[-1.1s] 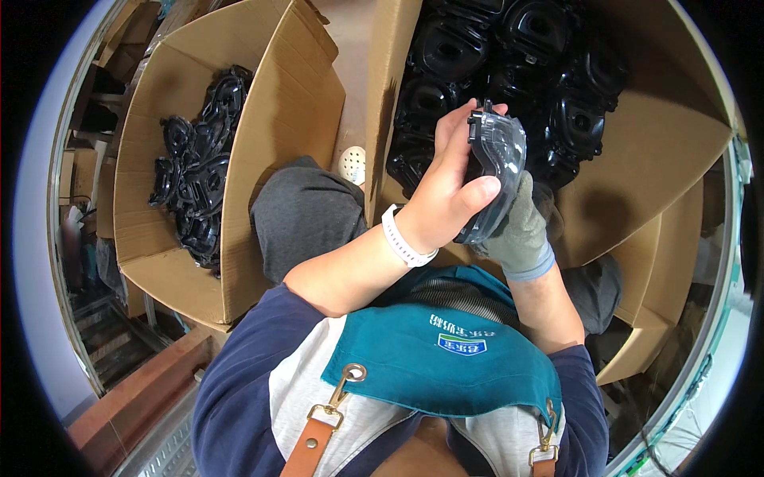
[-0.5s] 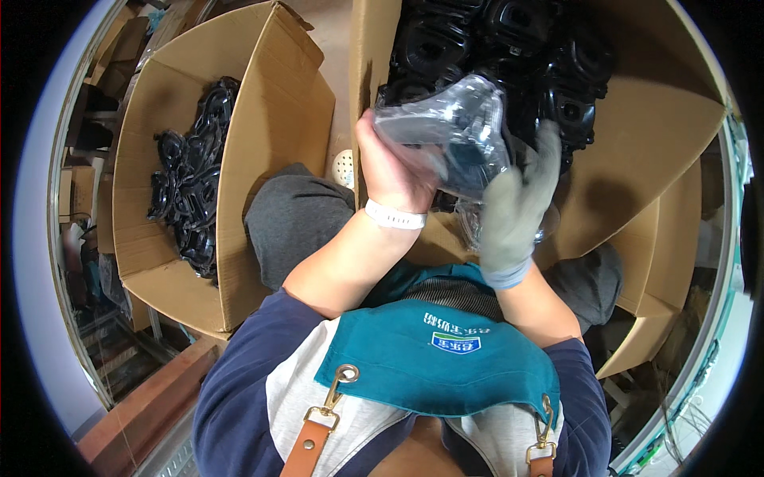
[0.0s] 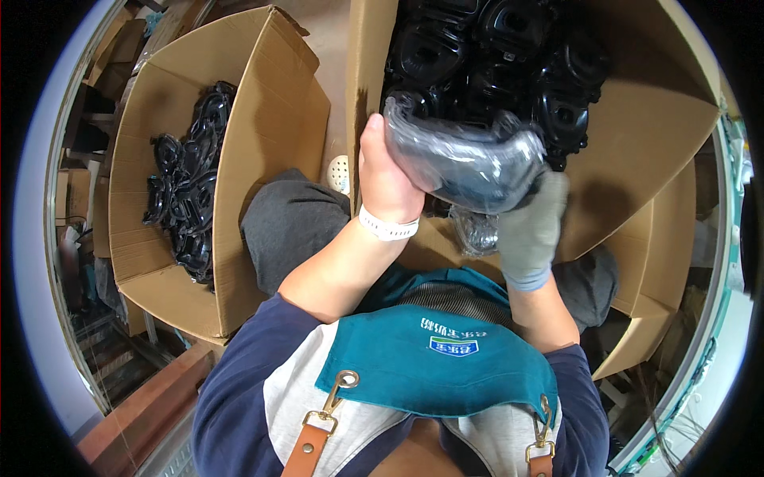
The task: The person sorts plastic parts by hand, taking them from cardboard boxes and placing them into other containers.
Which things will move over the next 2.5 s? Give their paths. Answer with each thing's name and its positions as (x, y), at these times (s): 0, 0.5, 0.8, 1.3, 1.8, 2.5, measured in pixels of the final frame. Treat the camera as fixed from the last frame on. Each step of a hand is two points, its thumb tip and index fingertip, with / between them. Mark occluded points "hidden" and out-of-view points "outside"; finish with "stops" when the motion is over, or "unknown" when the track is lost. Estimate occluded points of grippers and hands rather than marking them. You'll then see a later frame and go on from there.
black goggle frame with clear lens: (466, 159) (480, 181) (478, 192) (455, 212) (426, 220) (191, 176)
left hand: (369, 116)/(415, 108) (385, 130)/(438, 132) (394, 139)/(445, 154) (379, 152)/(420, 167) (321, 261)/(323, 187) (447, 215)/(452, 194)
right hand: (523, 180)/(515, 163) (558, 188)/(531, 171) (557, 197)/(525, 187) (468, 333)/(506, 229) (507, 221)/(547, 161) (496, 212)/(512, 174)

